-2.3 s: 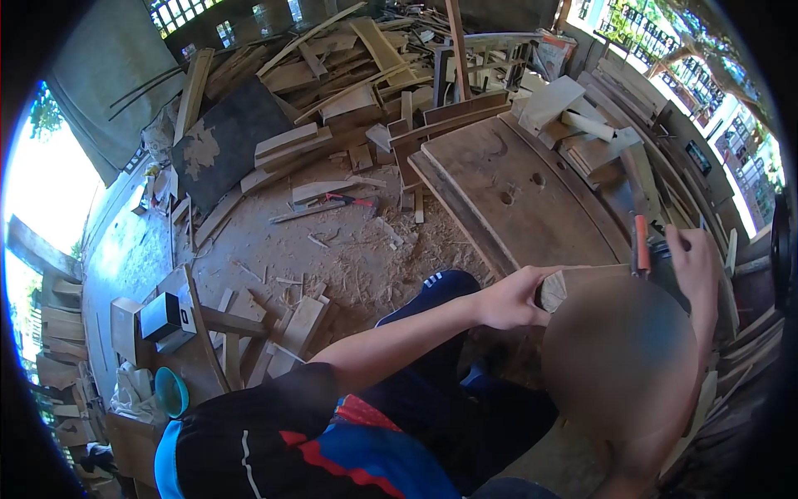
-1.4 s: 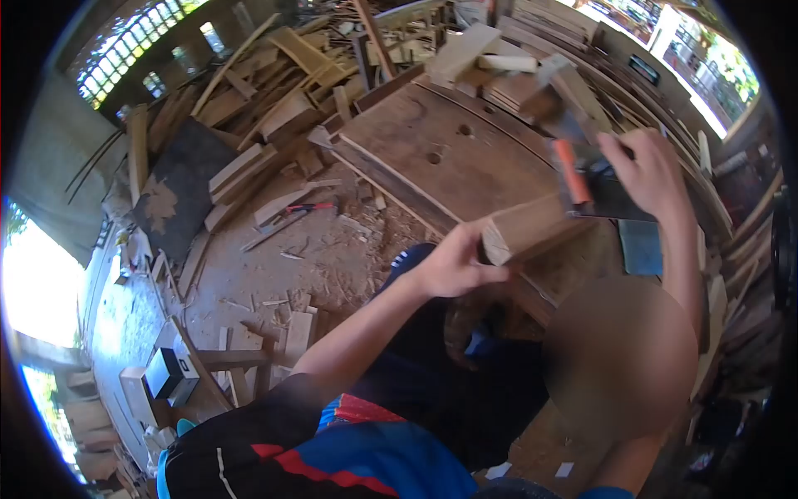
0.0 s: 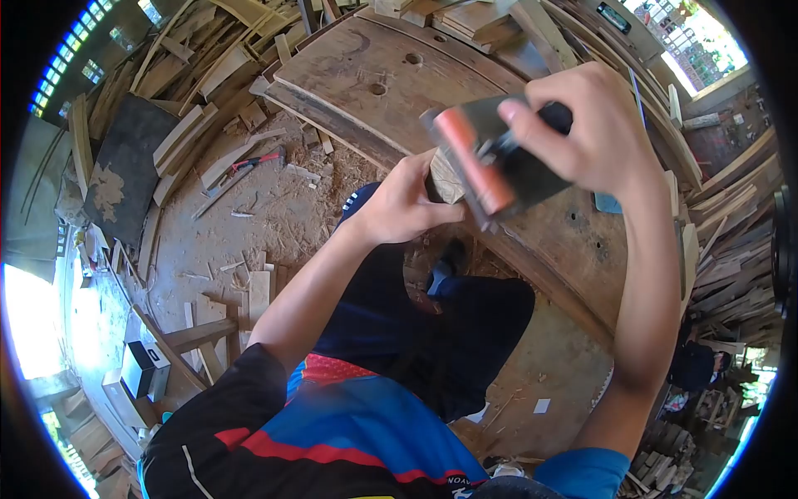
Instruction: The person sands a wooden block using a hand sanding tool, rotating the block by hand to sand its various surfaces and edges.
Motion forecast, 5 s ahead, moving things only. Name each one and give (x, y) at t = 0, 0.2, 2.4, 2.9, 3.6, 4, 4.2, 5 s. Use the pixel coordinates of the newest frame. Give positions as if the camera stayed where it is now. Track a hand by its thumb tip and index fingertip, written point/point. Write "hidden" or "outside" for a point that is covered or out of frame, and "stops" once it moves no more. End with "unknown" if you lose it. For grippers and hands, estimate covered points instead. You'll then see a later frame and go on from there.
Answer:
pale wooden block: (448, 178) (494, 158) (497, 165) (491, 162) (438, 206) (486, 169) (483, 166) (492, 150)
hand sanding tool with red edge and black handle: (511, 152) (573, 108) (634, 161) (576, 142) (493, 187) (563, 158) (569, 156) (583, 176)
left hand: (468, 214)/(474, 166) (471, 212)/(476, 165) (463, 204)/(461, 178) (467, 203)/(465, 173) (454, 203)/(458, 172) (455, 205)/(464, 167) (451, 203)/(463, 161) unknown
right hand: (522, 107)/(566, 118) (558, 82)/(585, 97) (565, 74)/(597, 114) (555, 83)/(588, 122) (496, 131)/(557, 167) (549, 101)/(584, 150) (570, 97)/(593, 140) unknown

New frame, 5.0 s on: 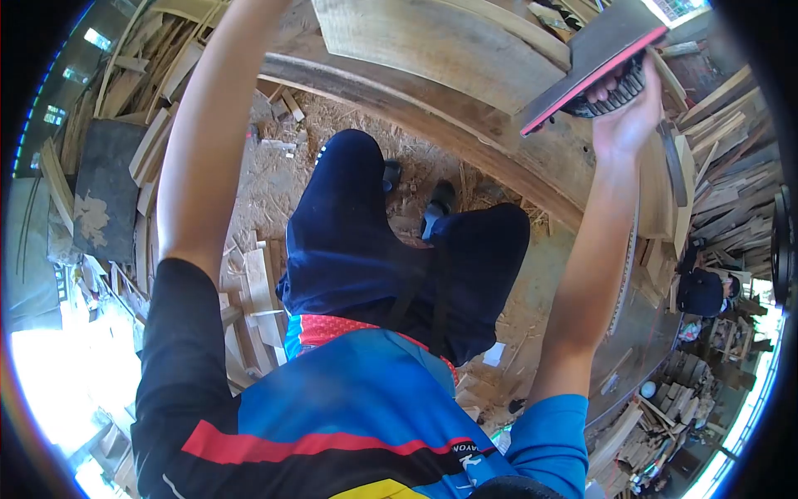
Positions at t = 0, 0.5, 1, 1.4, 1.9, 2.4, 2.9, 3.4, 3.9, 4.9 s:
hand sanding tool with red edge and black handle: (550, 71) (560, 85) (572, 101) (561, 135) (549, 139) (547, 152) (547, 151) (552, 134) (544, 148) (539, 169)

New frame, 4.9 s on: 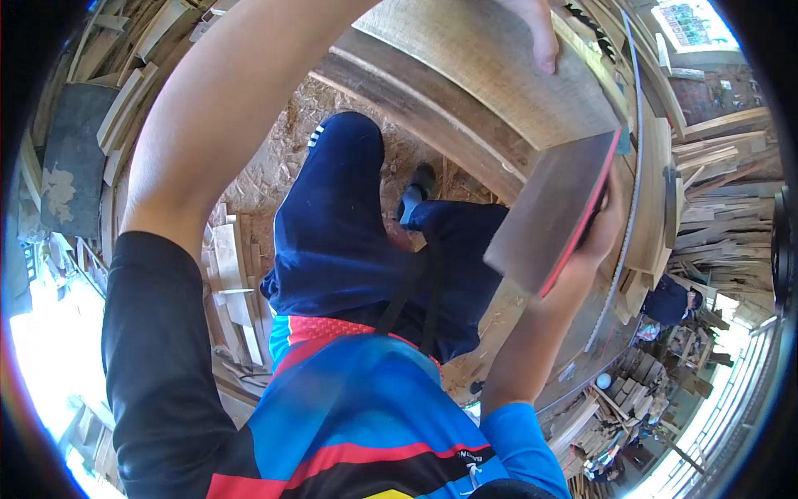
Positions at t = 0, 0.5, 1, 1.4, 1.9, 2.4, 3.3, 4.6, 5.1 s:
hand sanding tool with red edge and black handle: (559, 210) (562, 188) (586, 186) (558, 207) (563, 181) (553, 187) (552, 174) (588, 180) (575, 213)
left hand: (547, 73)/(517, 24) (543, 66)/(519, 22) (538, 68)/(498, 17) (538, 69)/(487, 18) (530, 67)/(495, 33) (527, 66)/(498, 29) (530, 70)/(496, 29) (530, 69)/(483, 18) (537, 67)/(476, 9)
right hand: (610, 161)/(590, 167) (612, 144)/(592, 149) (635, 146)/(610, 147) (624, 167)/(594, 170) (618, 137)/(598, 168) (609, 141)/(581, 139) (587, 120)/(586, 106) (604, 116)/(597, 114) (584, 166)/(593, 138)

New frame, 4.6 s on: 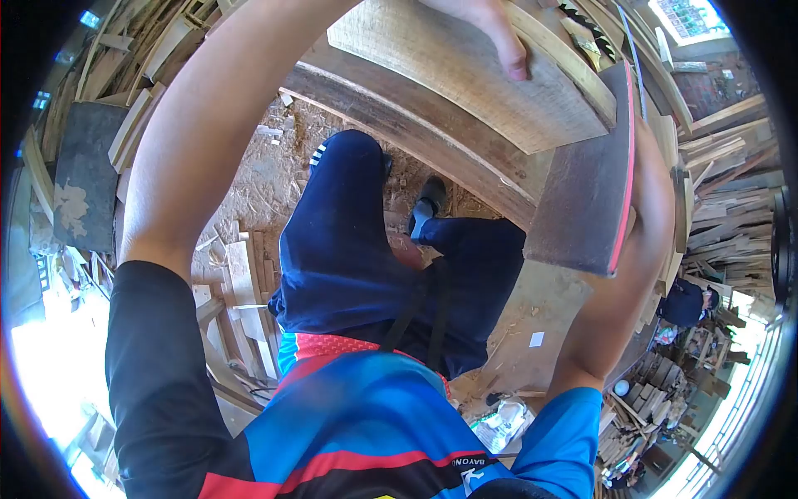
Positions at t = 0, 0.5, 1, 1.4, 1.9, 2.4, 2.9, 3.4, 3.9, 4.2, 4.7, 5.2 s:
pale wooden block: (480, 72) (481, 75) (480, 85) (477, 84) (475, 85) (502, 88) (498, 92) (506, 100) (500, 102) (493, 99) (489, 92) (498, 101)
hand sanding tool with red edge and black handle: (589, 190) (576, 226) (566, 234) (559, 234) (561, 221) (565, 206) (554, 202) (565, 186) (574, 196) (569, 200) (576, 187) (572, 198)
left hand: (513, 79)/(464, 29) (521, 75)/(456, 20) (507, 76)/(444, 21) (516, 85)/(460, 30) (513, 77)/(460, 22) (514, 72)/(483, 24) (508, 82)/(508, 5) (515, 96)/(481, 28) (510, 87)/(467, 36) (516, 93)/(469, 40) (508, 75)/(459, 31) (511, 85)/(463, 38)
right hand: (602, 120)/(595, 119) (583, 175)/(591, 145) (575, 184)/(583, 149) (568, 182)/(580, 144) (567, 164)/(576, 155) (566, 156)/(575, 145) (562, 154)/(571, 138) (580, 140)/(585, 125) (595, 142)/(599, 112) (588, 148)/(598, 113) (603, 142)/(612, 108) (599, 146)/(613, 114)

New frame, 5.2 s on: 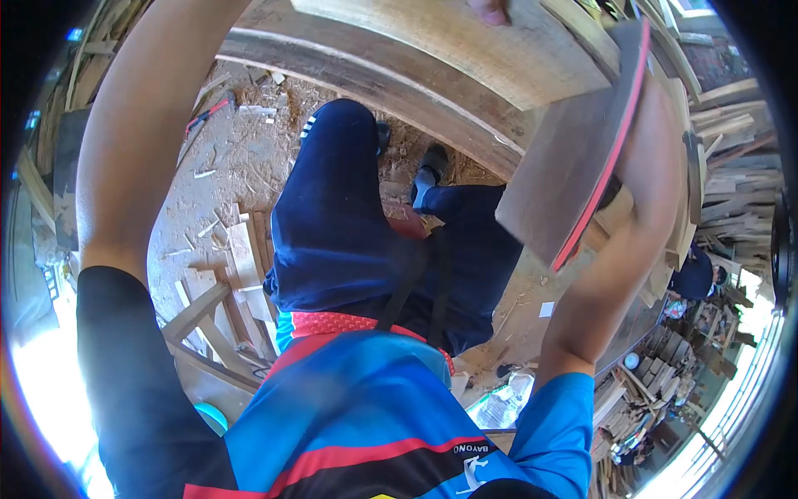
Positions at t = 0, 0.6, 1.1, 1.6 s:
hand sanding tool with red edge and black handle: (577, 156) (564, 168) (556, 152) (548, 139)

